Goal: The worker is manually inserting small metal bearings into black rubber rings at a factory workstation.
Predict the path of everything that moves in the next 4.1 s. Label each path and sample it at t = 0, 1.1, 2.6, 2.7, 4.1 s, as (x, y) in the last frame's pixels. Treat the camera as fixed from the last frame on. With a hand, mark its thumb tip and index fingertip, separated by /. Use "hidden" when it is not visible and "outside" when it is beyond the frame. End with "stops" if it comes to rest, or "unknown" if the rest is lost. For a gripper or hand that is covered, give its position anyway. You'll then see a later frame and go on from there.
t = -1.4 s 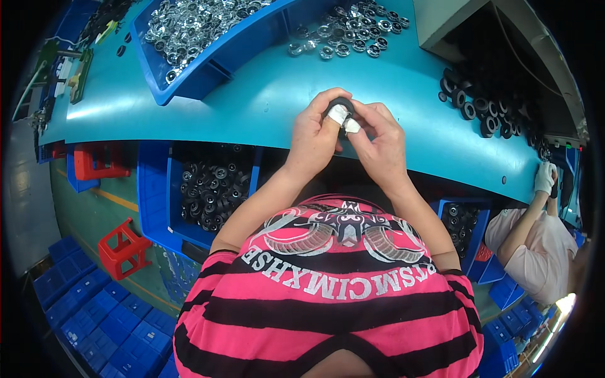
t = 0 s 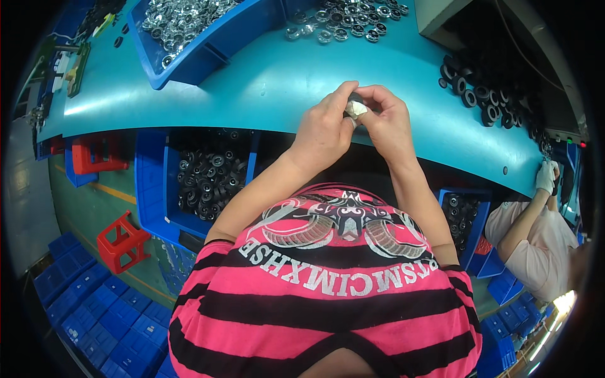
black rubber ring: (354, 102) (347, 107) (352, 115) (352, 115) (353, 123)
left hand: (349, 114)/(354, 83) (347, 108)/(352, 96) (353, 117)/(351, 100) (352, 117)/(350, 100) (353, 137)/(354, 110)
right hand: (351, 109)/(351, 94) (362, 112)/(357, 96) (370, 110)/(362, 100) (369, 111)/(360, 101) (362, 133)/(354, 111)

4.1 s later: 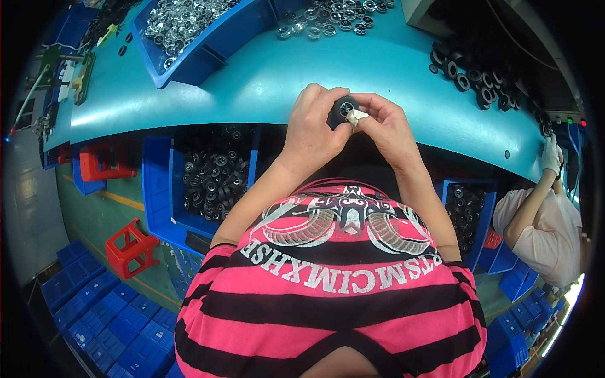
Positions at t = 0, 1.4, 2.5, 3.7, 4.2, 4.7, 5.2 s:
black rubber ring: hidden hidden hidden (344, 99) (323, 104) stops
small metal bearing: hidden hidden hidden hidden hidden (377, 26) (383, 86)
left hand: (346, 123)/(344, 97) (331, 137)/(343, 121) (326, 120)/(329, 114) (321, 91)/(339, 75) (294, 94)/(326, 83) (293, 96)/(325, 87) (288, 94)/(315, 95)
right hand: (354, 118)/(345, 98) (427, 4)/outside outside (347, 118)/(347, 80) (382, 24)/(379, 9) (377, 38)/(381, 24) (390, 97)/(386, 80)

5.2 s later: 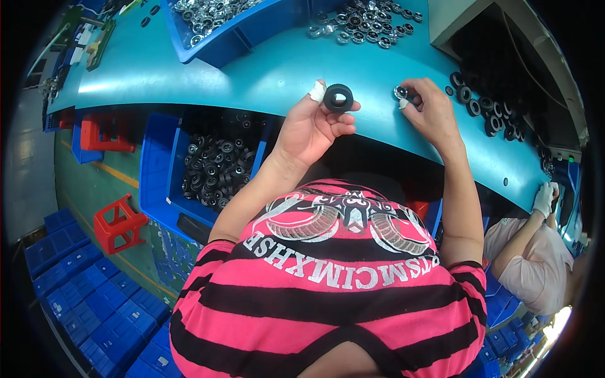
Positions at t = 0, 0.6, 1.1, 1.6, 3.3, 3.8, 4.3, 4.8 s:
black rubber ring: (338, 98) (341, 98) (352, 102) (356, 104) (353, 109) (353, 107) (363, 112) (355, 112)
small metal bearing: (401, 93) (382, 102) (363, 103) (365, 107) (356, 115) (357, 113) (366, 114) (358, 117)
left hand: (311, 84)/(337, 89) (314, 84)/(340, 92) (331, 89)/(349, 97) (350, 103)/(359, 91) (353, 109)/(361, 100) (357, 108)/(360, 99) (364, 117)/(365, 99) (356, 112)/(356, 99)
right hand: (406, 103)/(405, 87) (383, 116)/(384, 94) (368, 117)/(367, 92) (371, 120)/(372, 99) (363, 123)/(360, 105) (366, 122)/(363, 102) (379, 120)/(370, 99) (367, 124)/(365, 106)

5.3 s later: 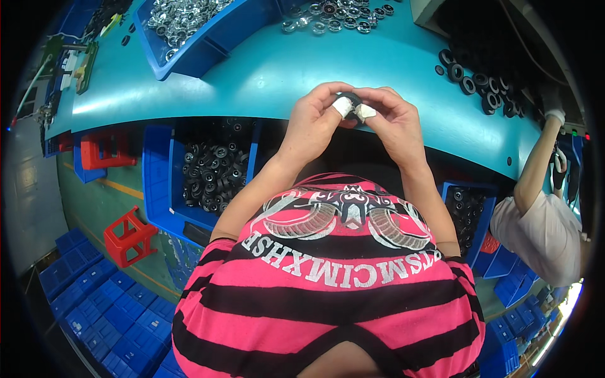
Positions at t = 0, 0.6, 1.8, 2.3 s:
small metal bearing: (352, 107) (353, 100) (364, 105) (348, 102)
left hand: (346, 104)/(350, 93) (354, 117)/(353, 82) (364, 123)/(362, 91) (356, 118)/(346, 94)
right hand: (361, 113)/(355, 94) (366, 107)/(359, 89) (370, 103)/(360, 83) (364, 112)/(359, 88)

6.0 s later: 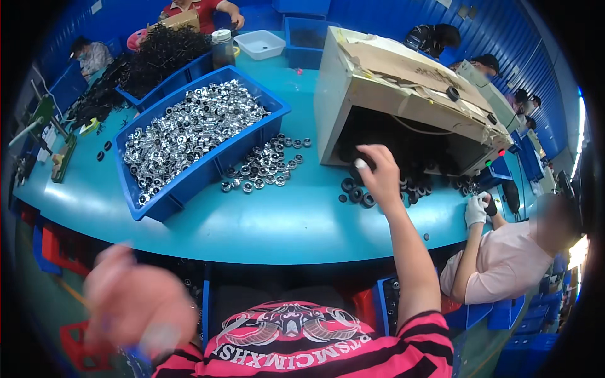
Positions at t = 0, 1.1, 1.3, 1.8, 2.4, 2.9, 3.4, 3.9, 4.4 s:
black rubber ring: hidden hidden (356, 129) (291, 239) (257, 229) (253, 230) (249, 232) (248, 230) (245, 227)
small metal bearing: hidden hidden hidden hidden hidden (276, 181) (278, 181) (300, 214) (302, 240)
left hand: (141, 348)/(101, 326) (285, 248)/(291, 236) (285, 247)/(291, 238) (285, 253)/(285, 229) (260, 237)/(256, 219) (245, 231)/(255, 217) (241, 228)/(254, 223) (240, 227)/(252, 222) (239, 222)/(249, 217)
right hand: (360, 164)/(361, 150) (342, 131)/(339, 123) (353, 130)/(355, 123) (294, 238)/(291, 227) (266, 231)/(265, 208) (280, 190)/(277, 177) (284, 191)/(282, 181) (296, 226)/(293, 215) (292, 228)/(292, 216)

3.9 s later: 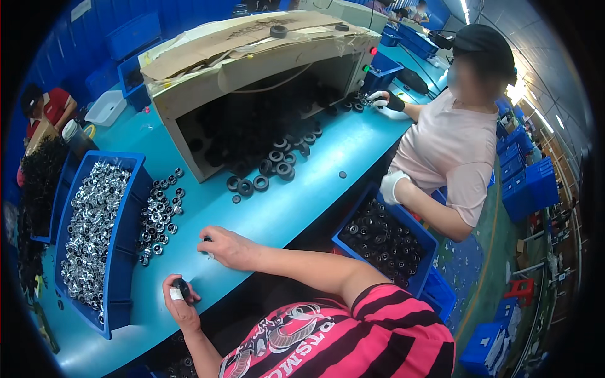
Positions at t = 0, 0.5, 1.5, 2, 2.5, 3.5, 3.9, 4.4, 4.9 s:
black rubber ring: (181, 288) (178, 287) (240, 316) (256, 311) (257, 309) (253, 310) (256, 309) (259, 308) (252, 307)
small metal bearing: (207, 242) (224, 263) (265, 304) (267, 303) (270, 297) (264, 299) (261, 308) (262, 307) (255, 307)
left hand: (172, 291)/(179, 279) (169, 287)/(175, 275) (221, 313)/(244, 305) (267, 318)/(252, 302) (271, 318)/(253, 298) (264, 318)/(249, 300) (262, 318)/(253, 298) (264, 315)/(255, 293) (252, 308)/(249, 296)
right hand: (213, 254)/(203, 248) (212, 258)/(203, 249) (271, 312)/(261, 299) (273, 308)/(259, 299) (273, 302)/(262, 293) (273, 306)/(260, 294) (268, 312)/(258, 304) (268, 310)/(259, 303) (266, 308)/(258, 297)

